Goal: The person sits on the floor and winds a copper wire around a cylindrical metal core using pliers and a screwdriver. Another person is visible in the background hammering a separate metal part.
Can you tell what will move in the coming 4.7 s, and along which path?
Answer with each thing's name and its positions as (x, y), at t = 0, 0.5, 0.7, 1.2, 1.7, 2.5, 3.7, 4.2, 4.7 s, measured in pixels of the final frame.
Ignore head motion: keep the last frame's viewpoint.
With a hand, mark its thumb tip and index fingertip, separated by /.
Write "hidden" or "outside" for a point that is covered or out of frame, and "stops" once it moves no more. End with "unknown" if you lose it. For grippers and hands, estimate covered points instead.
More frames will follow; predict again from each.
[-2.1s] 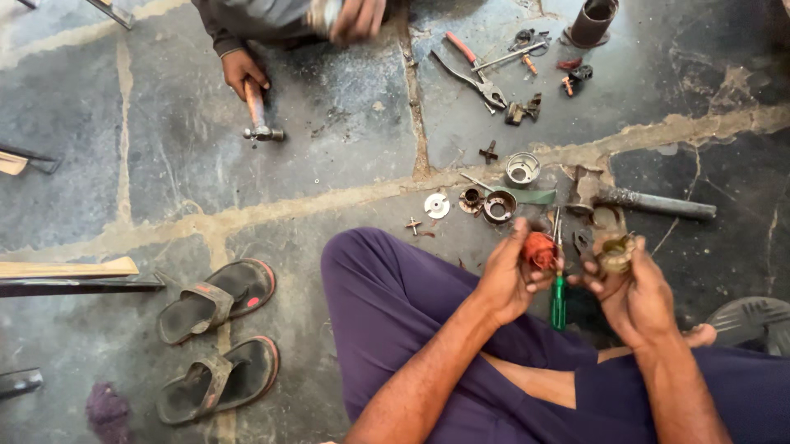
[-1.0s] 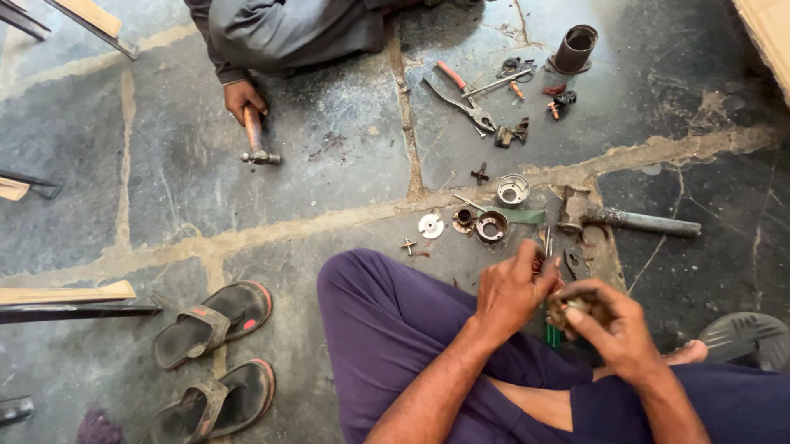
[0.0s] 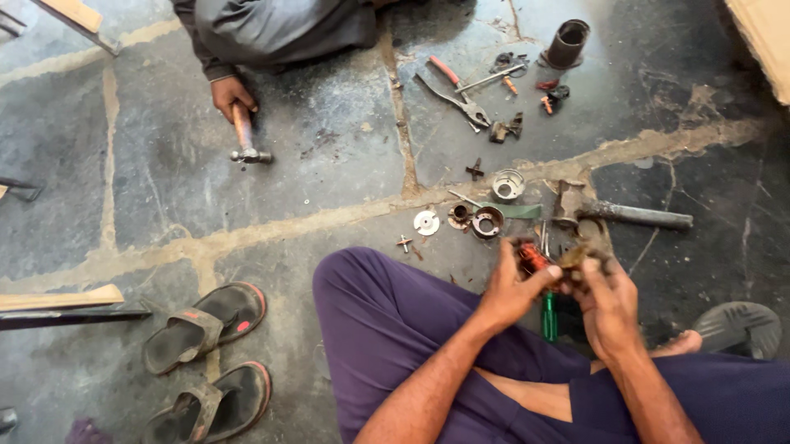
bundle of copper wire: (532, 258) (547, 260) (558, 269) (551, 268) (522, 262) (491, 243) (530, 279) (523, 269) (537, 294)
brownish cylindrical coil spool: (578, 264) (580, 254) (590, 259) (581, 259) (562, 268) (536, 308) (616, 289) (619, 271) (598, 265)
left hand: (559, 267)/(532, 239) (553, 263)/(553, 237) (566, 277)/(564, 244) (562, 275)/(558, 247) (542, 257)/(535, 243) (510, 235)/(497, 223) (557, 295)/(552, 281) (526, 257)/(532, 243) (533, 258)/(547, 273)
right hand: (593, 261)/(580, 249) (594, 264)/(588, 249) (610, 256)/(597, 253) (605, 258)/(595, 259) (586, 266)/(557, 269) (531, 319)/(521, 311) (598, 292)/(594, 289) (624, 273)/(599, 266) (623, 248)/(585, 258)

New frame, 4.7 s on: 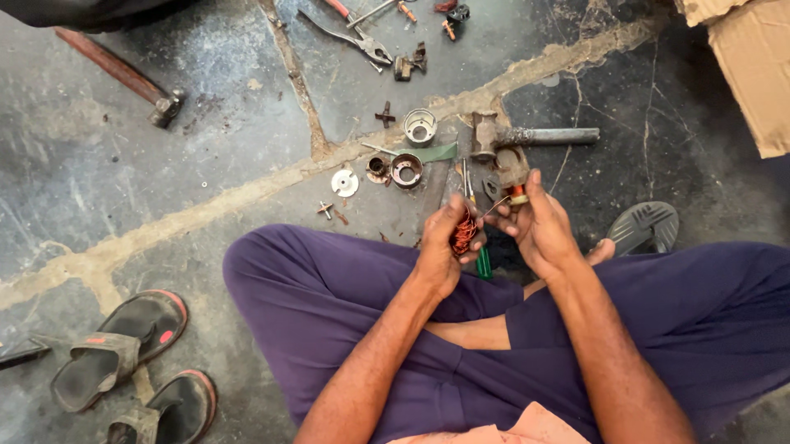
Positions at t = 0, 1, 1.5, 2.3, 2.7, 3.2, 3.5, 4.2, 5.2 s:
bundle of copper wire: (464, 234) (444, 215) (451, 217) (490, 246) (471, 236) (478, 234) (474, 228) (483, 235) (484, 233)
brownish cylindrical coil spool: (518, 192) (520, 199) (507, 223) (542, 206) (557, 198) (551, 199) (548, 200) (534, 206) (539, 201)
left hand: (454, 198)/(471, 211) (464, 208)/(458, 202) (434, 189)/(455, 193) (519, 265)/(501, 243) (490, 226)/(485, 226) (502, 240)/(491, 226) (485, 224)/(488, 222) (504, 244)/(499, 238) (501, 234)/(488, 221)
right hand: (539, 170)/(506, 187) (547, 165)/(511, 198) (522, 185)/(494, 206) (523, 174)/(531, 186) (596, 162)/(565, 182) (586, 164)/(551, 184) (581, 163)/(550, 183) (564, 162)/(532, 184) (571, 161)/(539, 184)

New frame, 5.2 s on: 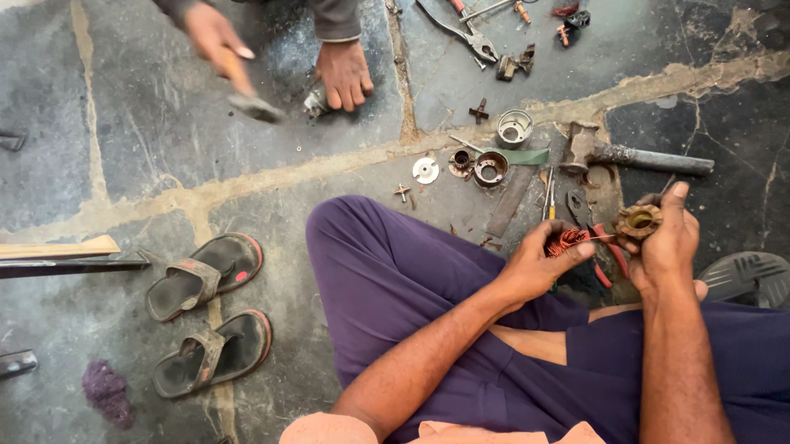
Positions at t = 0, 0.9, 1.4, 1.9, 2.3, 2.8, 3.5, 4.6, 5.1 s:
bundle of copper wire: (568, 243) (534, 222) (550, 230) (558, 248) (522, 210) (536, 219) (550, 226) stops
brownish cylindrical coil spool: (638, 222) (586, 247) (592, 229) (599, 213) (635, 215) (626, 220) (624, 223) (602, 233) (602, 230)
left hand: (589, 246)/(575, 232) (550, 199)/(549, 214) (561, 210)/(561, 214) (567, 219)/(566, 229) (533, 200)/(531, 199) (525, 196)/(539, 201) (566, 221)/(567, 215) (577, 226)/(571, 231) (558, 208)/(564, 214)
right hand: (688, 185)/(642, 204) (600, 201)/(570, 226) (593, 209)/(609, 214) (611, 197)/(612, 201) (671, 190)/(634, 206) (663, 189)/(627, 208) (666, 187)/(625, 207) (635, 192)/(596, 216) (635, 188)/(598, 215)

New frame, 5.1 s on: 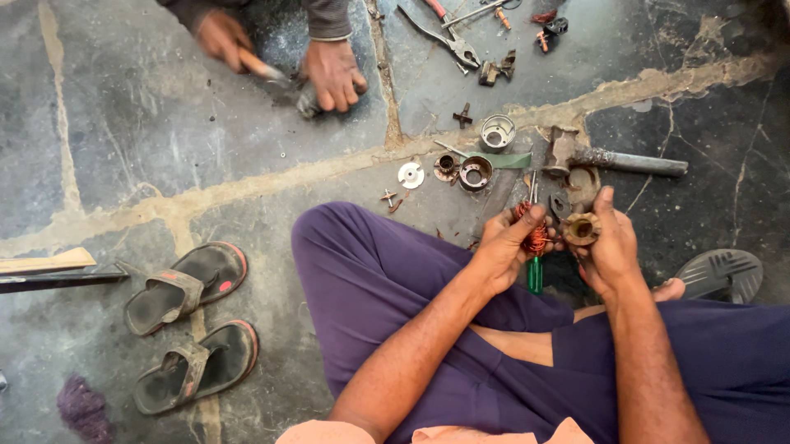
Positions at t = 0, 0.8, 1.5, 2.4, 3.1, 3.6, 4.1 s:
bundle of copper wire: (533, 231) (505, 206) (539, 238) (551, 235) (539, 222) (537, 216) (536, 205)
brownish cylindrical coil spool: (581, 229) hidden hidden (621, 221) (602, 218) (601, 216) (575, 234)
left hand: (538, 208)/(545, 215) (501, 171)/(511, 199) (541, 201)/(548, 228) (541, 212)/(570, 224) (549, 216)/(550, 211) (568, 230)/(541, 206) (520, 183)/(547, 194)
right hand: (612, 188)/(577, 214) (541, 226)/(550, 227) (576, 194)/(580, 199) (667, 183)/(618, 195) (641, 185)/(602, 203) (644, 191)/(591, 212) (608, 201)/(569, 215)

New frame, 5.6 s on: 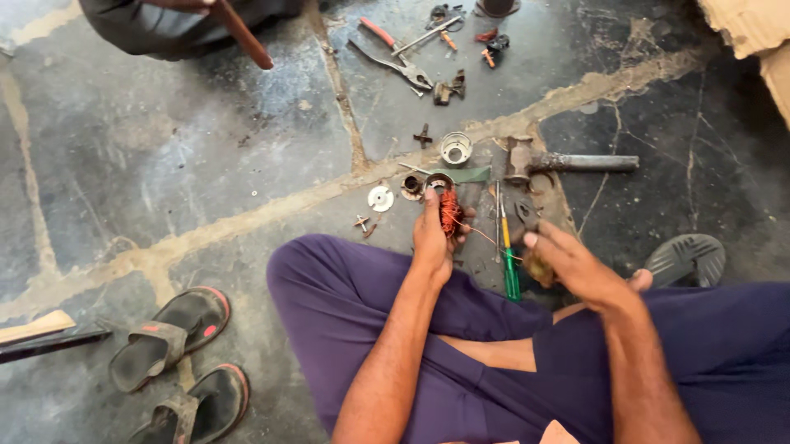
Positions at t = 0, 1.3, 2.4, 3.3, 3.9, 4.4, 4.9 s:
bundle of copper wire: (449, 213) (511, 246) (492, 230) (499, 233) (505, 239) (504, 233) (506, 227)
brownish cylindrical coil spool: (539, 264) (570, 228) (549, 226) (567, 219) (563, 220) (556, 224) (551, 225)
left hand: (432, 193)/(459, 199) (540, 259)/(530, 248) (522, 238)/(515, 235) (511, 227)/(511, 222) (511, 226)/(518, 224) (528, 234)/(518, 226) (518, 225)/(515, 217)
right hand: (530, 236)/(525, 248) (546, 220)/(569, 213) (533, 213)/(552, 216) (545, 205)/(571, 213) (544, 205)/(566, 215) (537, 209)/(561, 216) (532, 212)/(558, 221)

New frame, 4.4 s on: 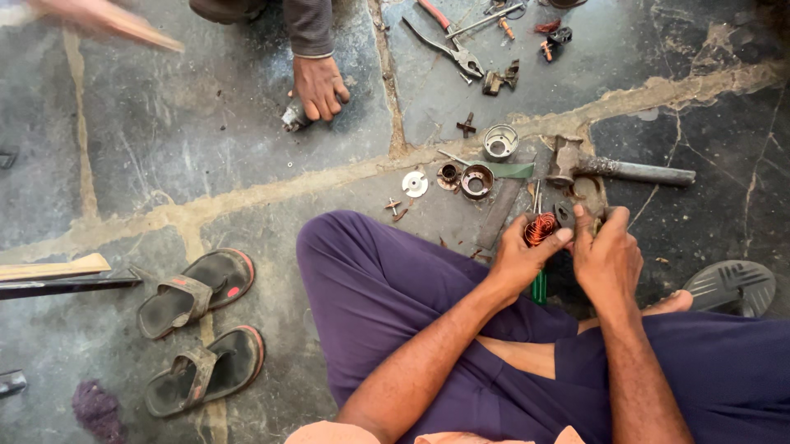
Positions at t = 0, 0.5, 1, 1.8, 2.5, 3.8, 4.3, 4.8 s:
bundle of copper wire: (539, 229) (543, 224) (544, 231) (539, 225) (526, 219) (511, 222) (525, 239) (518, 223)
left hand: (565, 233)/(555, 224) (556, 223)/(554, 215) (551, 221)/(553, 220) (564, 227)/(559, 222) (554, 222)/(541, 212) (527, 215)/(526, 206) (522, 211)/(533, 217) (508, 200)/(519, 198)
right hand: (579, 209)/(603, 220) (573, 212)/(598, 225) (571, 213)/(598, 227) (572, 208)/(572, 229) (569, 217)/(574, 209) (580, 221)/(599, 211) (572, 216)/(575, 218) (621, 204)/(593, 212)

